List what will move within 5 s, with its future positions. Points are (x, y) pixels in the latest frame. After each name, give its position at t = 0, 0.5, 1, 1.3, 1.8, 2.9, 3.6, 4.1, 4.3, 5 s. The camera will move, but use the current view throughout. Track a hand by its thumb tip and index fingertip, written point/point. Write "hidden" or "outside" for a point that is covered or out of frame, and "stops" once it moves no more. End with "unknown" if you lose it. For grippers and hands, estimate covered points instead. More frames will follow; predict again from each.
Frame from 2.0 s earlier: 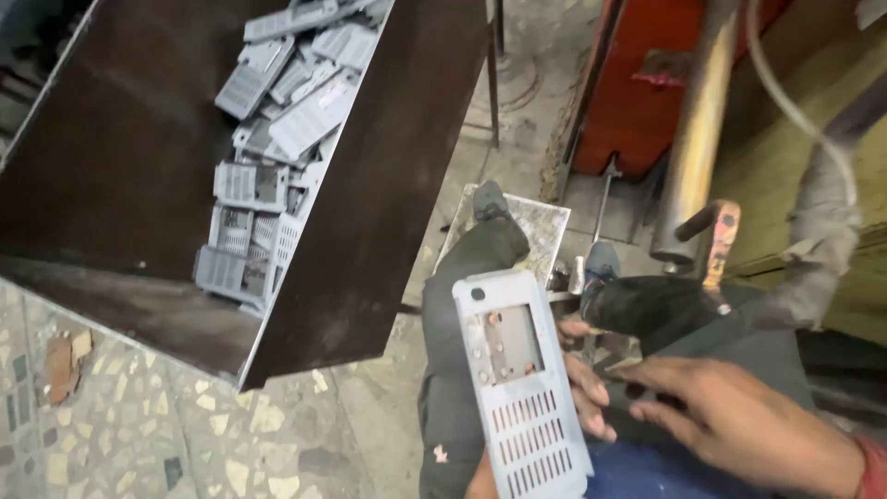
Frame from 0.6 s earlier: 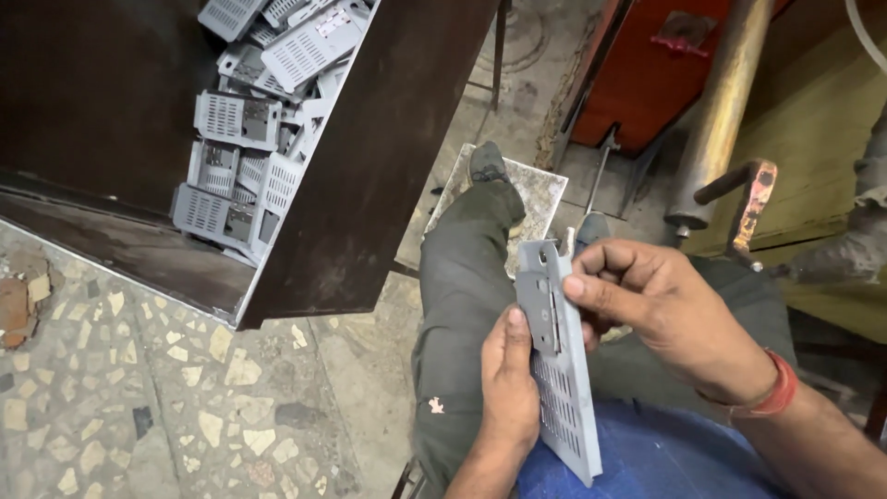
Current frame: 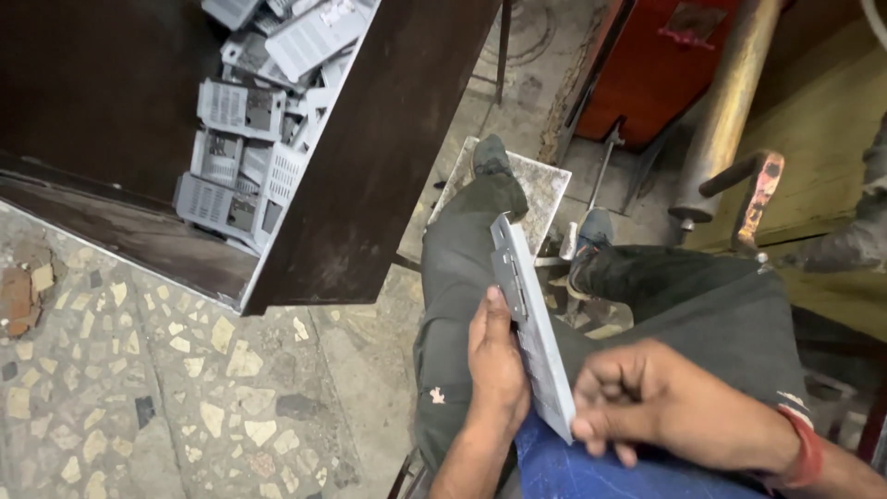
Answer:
small grey vented metal panel with hinged flap: (534, 327) (536, 332) (546, 328) (537, 332) (576, 304) (584, 363) (594, 367) (601, 376) stops
left hand: (488, 293)/(522, 283) (528, 283)/(604, 267) (556, 302)/(630, 257) (565, 284)/(619, 252) (471, 303)/(527, 282) (489, 351)/(600, 275) (492, 345)/(615, 293) (533, 335)/(615, 315) (520, 323)/(606, 308) (612, 433)/(640, 345)
right hand: (579, 424)/(577, 425) (670, 368)/(667, 366) (697, 403)/(687, 395) (621, 396)/(596, 389) (646, 383)/(647, 334) (604, 459)/(597, 390) (595, 447)/(587, 373) (587, 450)/(590, 383) (595, 466)/(583, 389) (656, 279)/(641, 313)

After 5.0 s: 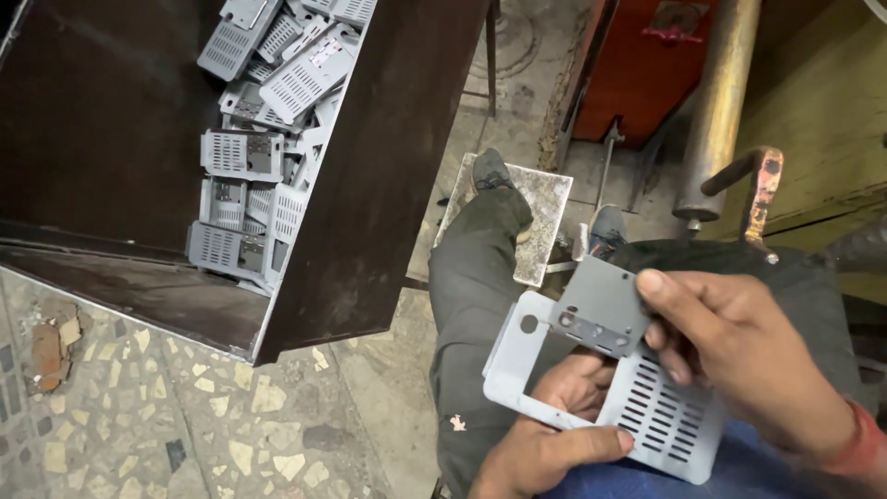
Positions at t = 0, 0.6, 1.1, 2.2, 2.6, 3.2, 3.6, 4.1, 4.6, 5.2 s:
small grey vented metal panel with hinged flap: (607, 388) (602, 387) (600, 370) (587, 381) (607, 387) (615, 368) (612, 363) (621, 396) (653, 423) (628, 403)
left hand: (626, 447)/(647, 353) (618, 443)/(645, 361) (629, 422)/(605, 313) (578, 401)/(587, 334) (587, 420)/(590, 335) (570, 362)/(567, 328) (566, 354)/(565, 323) (613, 427)/(587, 407) (640, 460)/(615, 439) (612, 420)/(586, 396)
right hand: (657, 283)/(647, 318) (623, 281)/(606, 284) (594, 418)/(606, 394) (606, 451)/(597, 427) (655, 383)/(630, 347) (646, 361)/(645, 370) (656, 333)/(625, 333) (683, 346)/(645, 340) (722, 376)/(689, 394) (694, 354)/(663, 365)

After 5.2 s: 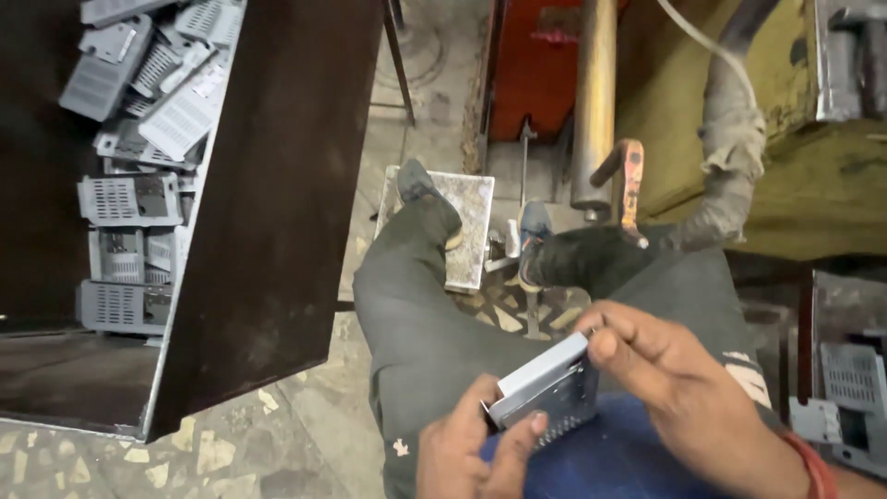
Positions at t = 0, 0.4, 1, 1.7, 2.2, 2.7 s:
small grey vented metal panel with hinged flap: (549, 395) (505, 348) (499, 340) (494, 333) (504, 330) (508, 367)
left hand: (537, 414)/(511, 395) (463, 335)/(457, 292) (435, 322)/(438, 292) (426, 322)/(431, 294) (436, 326)/(435, 292) (431, 302)/(458, 248)
right hand: (597, 337)/(577, 351) (547, 333)/(520, 322) (564, 321)/(536, 322) (573, 312)/(539, 316) (582, 318)/(556, 336) (555, 438)/(548, 420)

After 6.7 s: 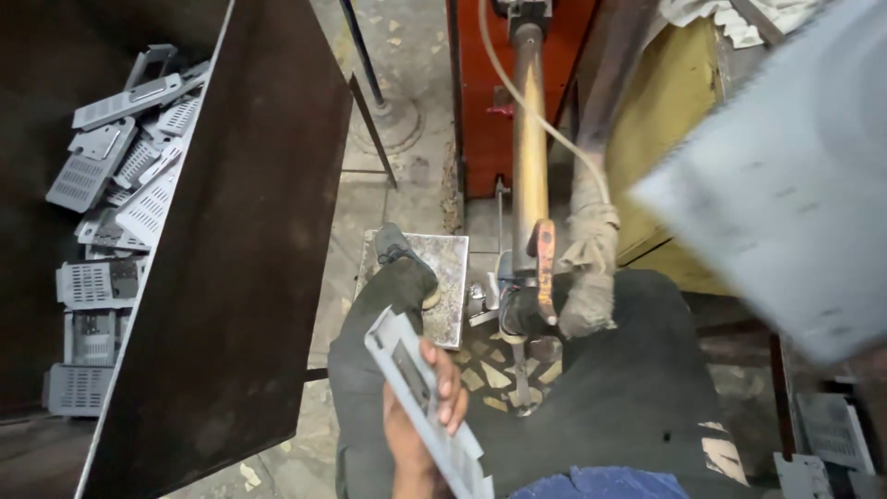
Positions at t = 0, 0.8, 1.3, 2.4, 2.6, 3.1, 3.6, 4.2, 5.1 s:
small grey vented metal panel with hinged flap: (427, 409) (529, 348) (523, 329) (504, 260) (503, 256) (516, 256) (509, 259) hidden hidden
large grey metal casing with circular embossing: (804, 180) (639, 253) (630, 258) (613, 213) (612, 205) (622, 206) (614, 198) (626, 210) (640, 220)
left hand: (400, 368)/(430, 361) (466, 298)/(502, 284) (469, 287)/(484, 266) (562, 309)/(452, 214) (557, 307)/(448, 212) (564, 311)/(468, 211) (558, 310)/(456, 218) (521, 346)/(513, 285) (528, 352)/(535, 294)
right hand: outside/(829, 192) (655, 312)/(629, 297) (640, 324)/(617, 304) (640, 269)/(637, 245) (638, 280)/(632, 256) (653, 275)/(631, 268) (617, 261)/(617, 231) (711, 194)/(687, 187) (730, 202)/(698, 177)

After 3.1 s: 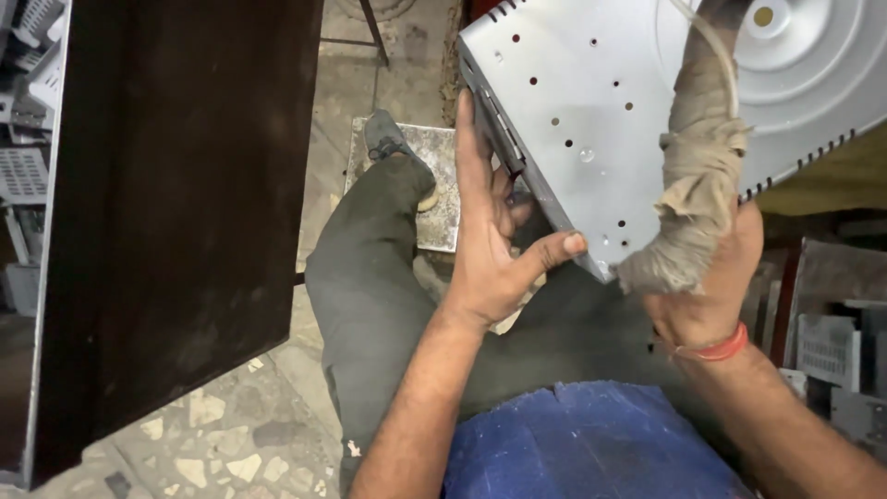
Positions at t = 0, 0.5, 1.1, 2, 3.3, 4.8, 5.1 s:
small grey vented metal panel with hinged flap: (527, 169) (517, 174) hidden hidden hidden (542, 235) (548, 261)
large grey metal casing with circular embossing: (679, 90) (674, 78) (688, 95) (705, 111) (620, 94) (655, 208) (715, 253)
left hand: (591, 245)/(460, 107) (581, 243)/(445, 117) (530, 286)/(521, 210) (538, 291)/(551, 221) (433, 257)/(424, 179) (586, 284)/(539, 164) (595, 309)/(567, 169)
right hand: (704, 187)/(673, 177) (665, 172)/(669, 128) (822, 65)/(774, 58) (847, 76)/(792, 42) (747, 113)/(700, 90) (636, 269)/(639, 158) (661, 322)/(625, 214)

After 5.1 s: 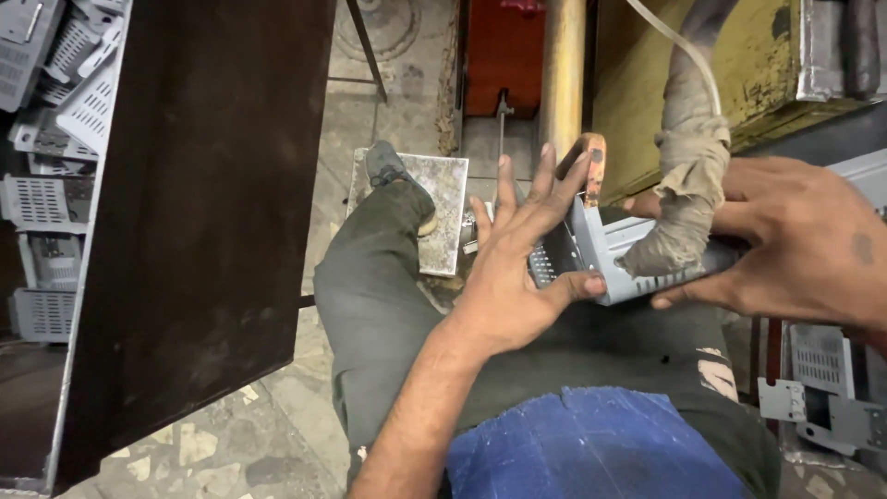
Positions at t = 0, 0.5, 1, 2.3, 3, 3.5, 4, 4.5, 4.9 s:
small grey vented metal panel with hinged flap: (565, 252) (565, 265) (568, 268) (578, 243) (576, 302) (545, 386) (653, 325) (623, 243) (604, 212)
large grey metal casing with circular embossing: (714, 243) (722, 254) (724, 262) (704, 219) (723, 283) (578, 446) (490, 282) (465, 162) (461, 131)
left hand: (608, 294)/(587, 167) (595, 306)/(591, 213) (595, 306)/(595, 215) (601, 276)/(598, 170) (538, 279)/(531, 214) (417, 424)/(414, 401) (589, 297)/(557, 299) (588, 197)/(556, 194) (581, 161)/(551, 153)
right hand: (664, 310)/(634, 212) (665, 327)/(629, 226) (670, 330)/(688, 259) (688, 276)/(651, 211) (715, 346)/(678, 269) (696, 399)/(672, 291) (643, 398)/(660, 273) (619, 276)/(640, 202) (593, 240)/(625, 179)

